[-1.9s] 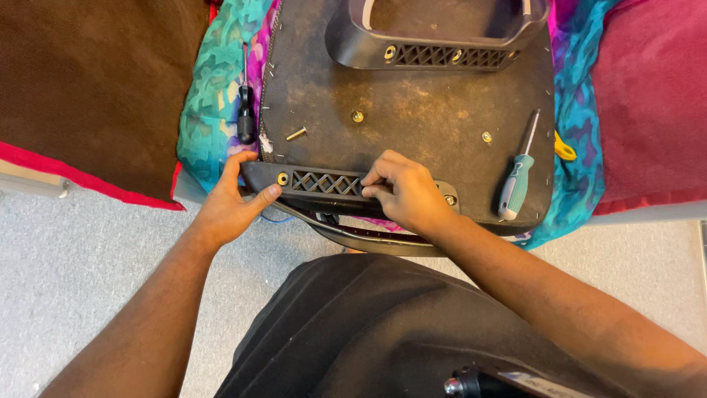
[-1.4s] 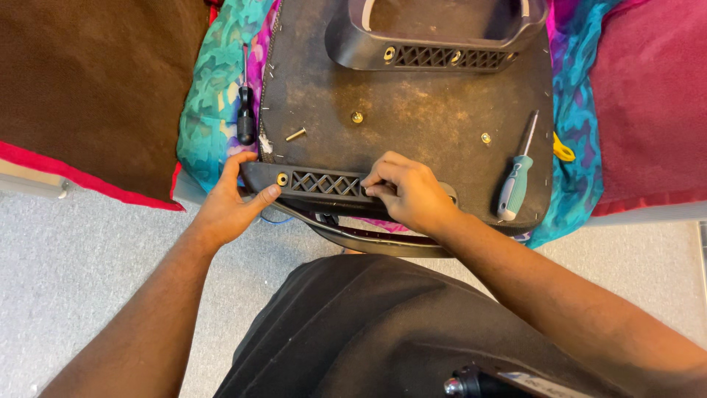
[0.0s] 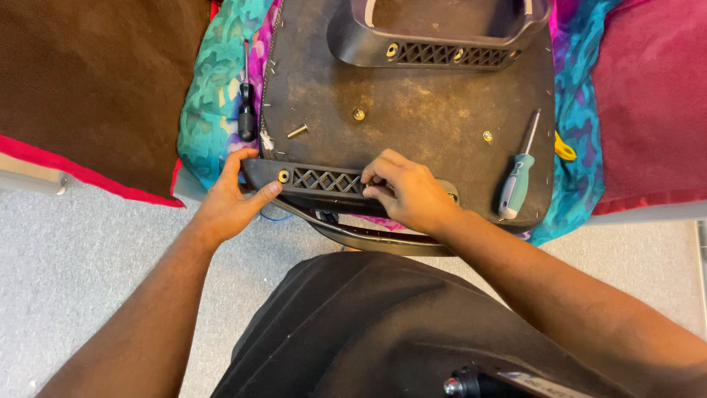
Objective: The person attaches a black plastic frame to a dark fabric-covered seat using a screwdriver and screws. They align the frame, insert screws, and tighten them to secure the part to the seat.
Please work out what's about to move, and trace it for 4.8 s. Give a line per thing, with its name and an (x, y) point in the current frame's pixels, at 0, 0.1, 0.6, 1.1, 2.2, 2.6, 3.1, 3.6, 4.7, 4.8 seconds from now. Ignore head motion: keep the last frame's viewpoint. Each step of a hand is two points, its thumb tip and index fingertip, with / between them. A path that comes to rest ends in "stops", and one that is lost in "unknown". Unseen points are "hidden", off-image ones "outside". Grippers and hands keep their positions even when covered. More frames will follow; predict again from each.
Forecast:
brass screw: (297, 132) (297, 132) (297, 132) (297, 132) (280, 167) (287, 176) stops
left hand: (278, 188)/(257, 153) (277, 188)/(256, 152) (276, 188)/(255, 153) (267, 169)/(230, 130) (281, 170)/(283, 157) (284, 180)/(289, 172) (288, 178)/(281, 165) (290, 179)/(279, 172) (289, 179)/(279, 171) (289, 179)/(286, 168)
right hand: (365, 194)/(367, 181) (370, 190)/(369, 184) (365, 190)/(372, 181) (375, 203)/(382, 170) (382, 191)/(384, 174) stops

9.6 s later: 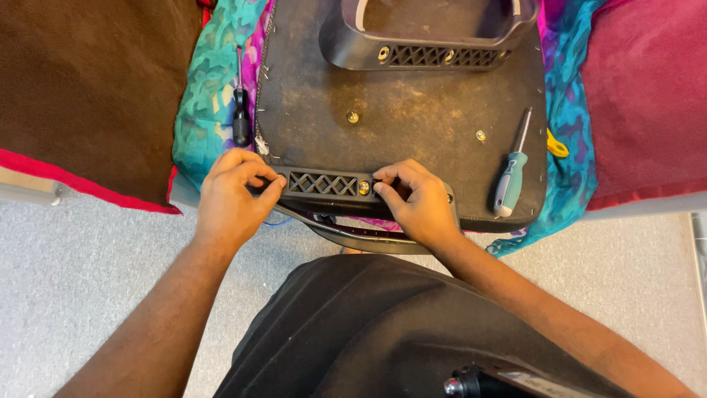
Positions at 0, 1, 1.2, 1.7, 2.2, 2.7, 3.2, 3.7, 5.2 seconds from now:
teal and grey screwdriver: (514, 170) (514, 170) (519, 167) (490, 135) (299, 156) (256, 157) (216, 168) (231, 181) (209, 178)
left hand: (282, 181)/(273, 177) (279, 183)/(281, 173) (280, 183)/(281, 170) (280, 185)/(279, 171) (275, 184)/(279, 175) (278, 185)/(280, 177) (284, 188)/(280, 178) (282, 189)/(282, 177) (283, 199)/(280, 177)
right hand: (380, 187)/(380, 178) (486, 158)/(516, 137) (492, 171)/(536, 145) (491, 163)/(513, 136) (324, 152)/(341, 75) (288, 158)/(290, 86) (261, 158)/(242, 101) (265, 152)/(254, 104) (263, 151)/(234, 118)

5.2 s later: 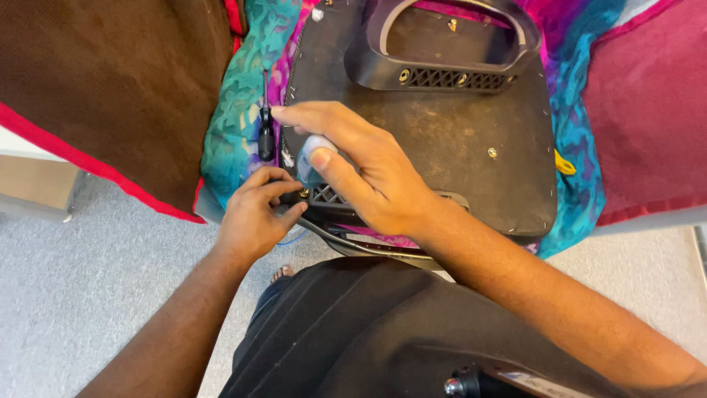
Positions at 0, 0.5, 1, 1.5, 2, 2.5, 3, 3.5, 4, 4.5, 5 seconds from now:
teal and grey screwdriver: (310, 163) (321, 145) (304, 142) (311, 151) (303, 144) (312, 143) (294, 141) (307, 134) (302, 137) stops
brass screw: (304, 193) (286, 183) (274, 179) (286, 184) (281, 182) (286, 182) (279, 180) (285, 183) (280, 186) (283, 185) (278, 188)
left hand: (304, 208)/(301, 186) (302, 206)/(304, 182) (302, 206)/(302, 180) (303, 206)/(304, 181) (300, 202)/(303, 177) (295, 200)/(299, 172) (293, 198)/(298, 171) (294, 192)/(300, 163) (318, 164)/(309, 135) (314, 170)/(314, 138) (307, 168)/(309, 129)
right hand: (316, 154)/(293, 125) (319, 143)/(316, 92) (316, 137)/(308, 85) (300, 155)/(298, 106) (316, 140)/(295, 95) (312, 140)/(302, 99) (306, 129)/(279, 85) (294, 133)/(287, 84) (296, 123)/(283, 88) (303, 140)/(282, 101) (298, 142)/(282, 103)

